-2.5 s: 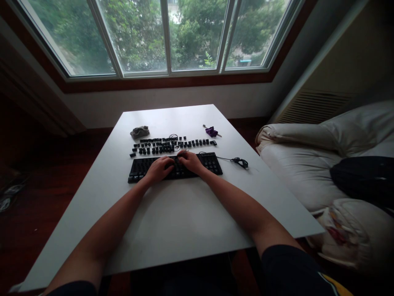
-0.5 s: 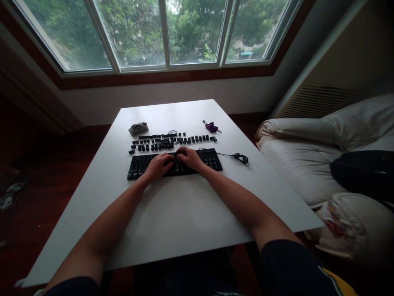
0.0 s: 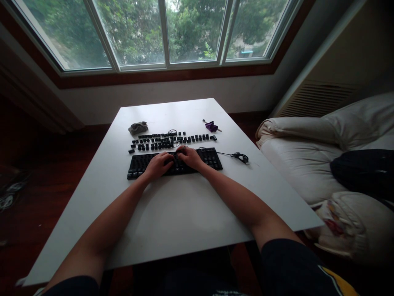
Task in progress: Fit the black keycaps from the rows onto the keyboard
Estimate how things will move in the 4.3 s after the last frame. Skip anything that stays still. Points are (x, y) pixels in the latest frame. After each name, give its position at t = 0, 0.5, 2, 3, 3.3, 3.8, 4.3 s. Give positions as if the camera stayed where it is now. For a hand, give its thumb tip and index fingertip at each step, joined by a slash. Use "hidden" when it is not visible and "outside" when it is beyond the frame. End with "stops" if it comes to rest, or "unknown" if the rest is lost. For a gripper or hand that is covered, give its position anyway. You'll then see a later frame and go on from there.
right hand: (179, 154)/(176, 152) (179, 154)/(176, 152) (179, 154)/(176, 153) (179, 154)/(176, 152) (179, 154)/(176, 152) (177, 152)/(177, 154) (181, 146)/(183, 149)

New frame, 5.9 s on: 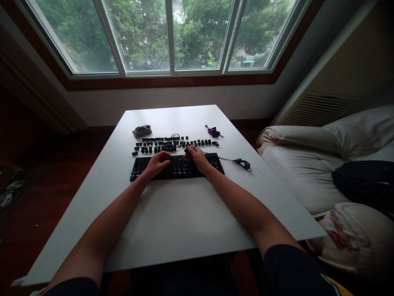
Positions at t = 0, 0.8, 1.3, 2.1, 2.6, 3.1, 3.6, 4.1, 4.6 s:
red and black keycap puller: (187, 155) (181, 161) (181, 161) (186, 157) (190, 155) stops
black keycap: hidden (166, 156) (148, 150) (143, 147) (153, 148) (177, 147) (178, 148) stops
left hand: (170, 162)/(171, 157) (165, 156)/(167, 157) (149, 151)/(147, 149) (144, 147)/(144, 145) (154, 149)/(154, 147) (177, 150)/(178, 148) stops
right hand: (188, 146)/(188, 152) (179, 154)/(181, 159) (180, 153)/(182, 158) (185, 148)/(187, 154) (192, 146)/(193, 152) stops

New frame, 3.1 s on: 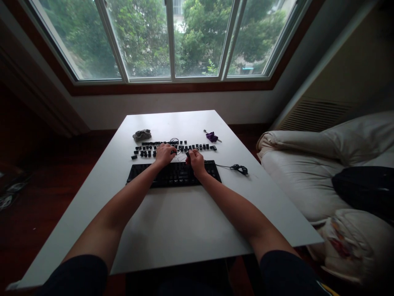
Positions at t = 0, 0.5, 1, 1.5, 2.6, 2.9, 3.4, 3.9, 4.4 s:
left hand: (175, 154)/(176, 152) (177, 154)/(178, 152) (177, 154)/(178, 153) (177, 153)/(178, 152) (177, 169)/(181, 169) (177, 168)/(181, 169) (177, 169)/(181, 169) (179, 170)/(181, 170) (182, 175)/(183, 173)
right hand: (190, 150)/(190, 156) (188, 151)/(189, 157) (189, 151)/(189, 157) (189, 151)/(190, 155) (181, 165)/(182, 163) (181, 170)/(181, 169) (183, 172)/(181, 170) (189, 165)/(189, 163) (188, 158)/(184, 157)

